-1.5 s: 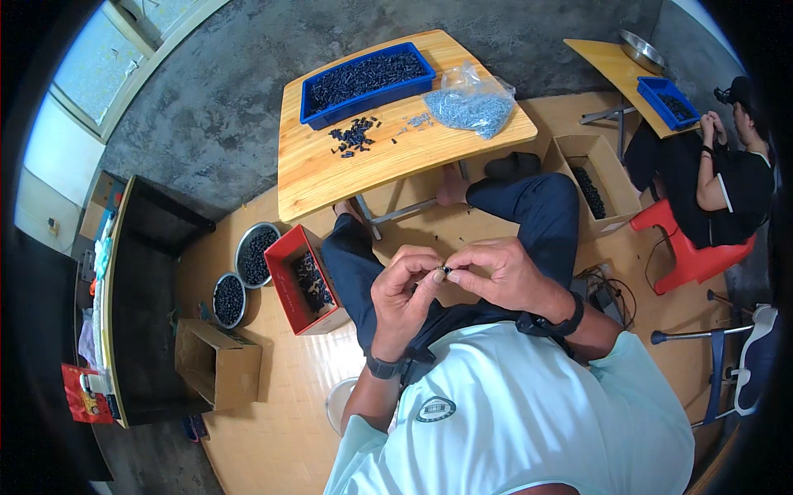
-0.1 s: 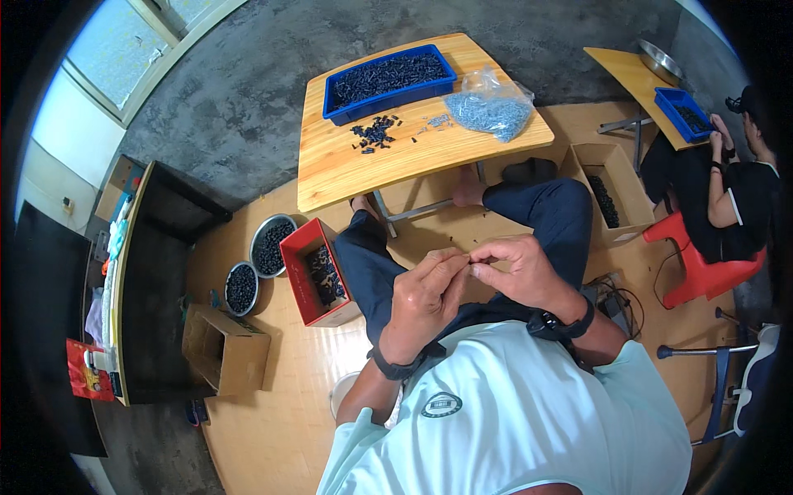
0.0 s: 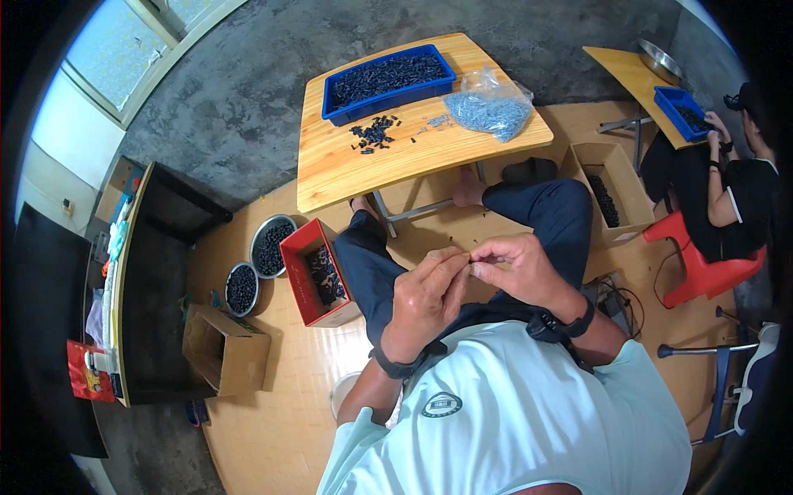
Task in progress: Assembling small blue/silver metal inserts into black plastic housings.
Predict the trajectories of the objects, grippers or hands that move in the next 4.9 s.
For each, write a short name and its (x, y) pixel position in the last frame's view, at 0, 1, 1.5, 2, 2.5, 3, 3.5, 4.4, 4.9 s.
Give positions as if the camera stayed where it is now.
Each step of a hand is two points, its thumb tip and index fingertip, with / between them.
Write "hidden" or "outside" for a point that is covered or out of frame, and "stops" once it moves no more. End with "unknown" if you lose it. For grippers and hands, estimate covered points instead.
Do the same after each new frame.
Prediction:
black plastic housing: (471, 262) (470, 251) (490, 221) (486, 217) (477, 226) (467, 229) (464, 230) (451, 249) (447, 255)
small black plastic piece: hidden hidden hidden (366, 155) (360, 161) (362, 159) (383, 180) (446, 246) (435, 254)
left hand: (464, 268)/(465, 258) (472, 256)/(467, 243) (364, 173)/(360, 170) (361, 160)/(360, 156) (358, 161)/(356, 161) (367, 160)/(364, 157) (375, 155)/(372, 155) (445, 255)/(447, 240) (432, 257)/(433, 251)
right hand: (475, 270)/(469, 261) (472, 246)/(466, 251) (496, 218)/(488, 225) (490, 217)/(484, 223) (482, 222)/(476, 229) (471, 227)/(464, 234) (469, 228)/(462, 234) (459, 251)/(451, 250) (452, 259)/(443, 257)

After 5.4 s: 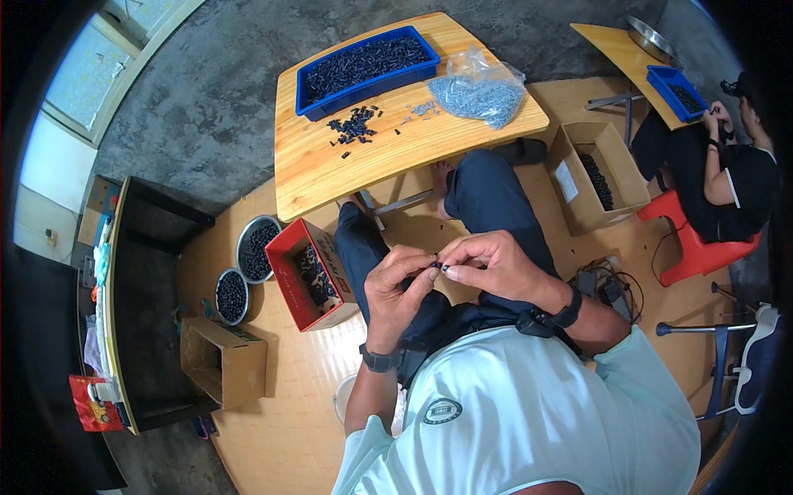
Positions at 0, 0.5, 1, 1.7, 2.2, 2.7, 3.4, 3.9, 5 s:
left hand: (436, 273)/(433, 263) (433, 269)/(434, 263) (437, 271)/(438, 263) (439, 270)/(442, 262) (439, 269)/(442, 261) (442, 271)/(441, 258) (448, 273)/(449, 260) (462, 276)/(451, 252) (462, 276)/(453, 260)

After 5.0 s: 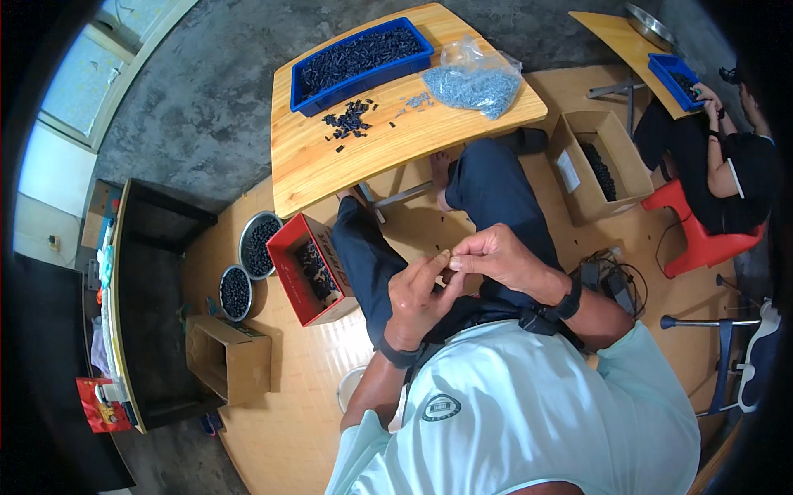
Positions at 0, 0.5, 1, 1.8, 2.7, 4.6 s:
left hand: (457, 270)/(447, 254) (462, 268)/(453, 247) (464, 270)/(457, 246) (465, 257)/(456, 240) (279, 291)/(265, 287) (338, 151)/(336, 149)
right hand: (453, 261)/(448, 267) (455, 262)/(449, 270) (461, 263)/(455, 271) (461, 248)/(456, 257) (458, 237)/(450, 249) (714, 243)/(671, 251)

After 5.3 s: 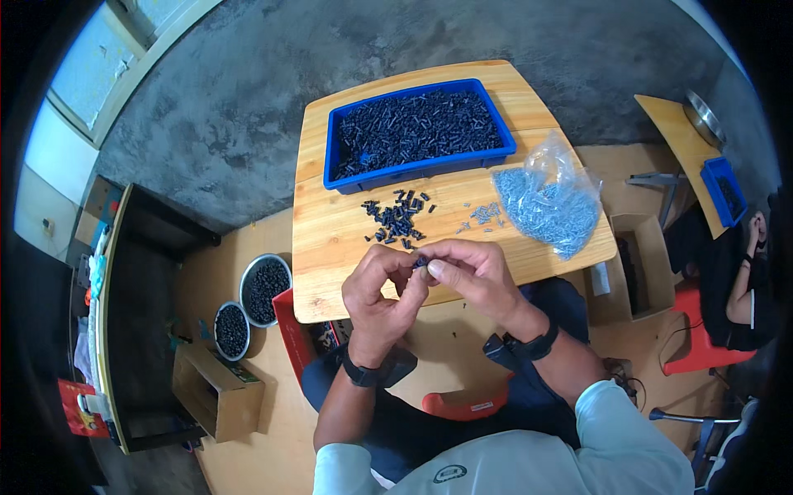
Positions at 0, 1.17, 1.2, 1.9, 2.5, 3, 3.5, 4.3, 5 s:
black plastic housing: (421, 261) hidden hidden (538, 183) (539, 182) (540, 181) (534, 181) (472, 207) (454, 219)
small blue-silver metal insert: hidden hidden hidden hidden hidden hidden (483, 224) (465, 210) (448, 222)
left hand: (420, 268)/(413, 265) (434, 261)/(430, 247) (432, 255)/(428, 242) (474, 236)/(471, 228) (483, 228)/(482, 219) (481, 236)/(478, 231) (482, 238)/(481, 229) (464, 218)/(463, 213) (445, 231)/(448, 222)
right hand: (432, 268)/(418, 255) (471, 231)/(463, 232) (486, 216)/(477, 215) (536, 188)/(530, 186) (535, 186)/(530, 185) (536, 185)/(532, 184) (531, 187)/(525, 186) (480, 208)/(464, 207) (454, 225)/(449, 222)

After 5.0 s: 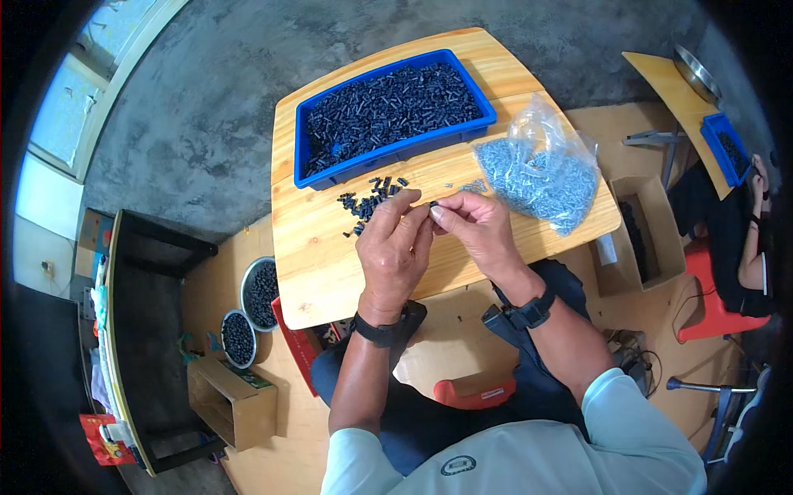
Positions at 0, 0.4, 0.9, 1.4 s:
black plastic housing: (434, 204) (428, 212) (426, 218) (423, 224)
small blue-silver metal insert: (426, 209) (417, 217) (414, 219) (418, 224)
left hand: (425, 219)/(425, 209) (415, 222)/(414, 214) (407, 221)/(413, 217) (415, 225)/(416, 225)
right hand: (435, 211)/(429, 208) (432, 219)/(425, 214) (430, 225)/(421, 218) (425, 234)/(421, 226)

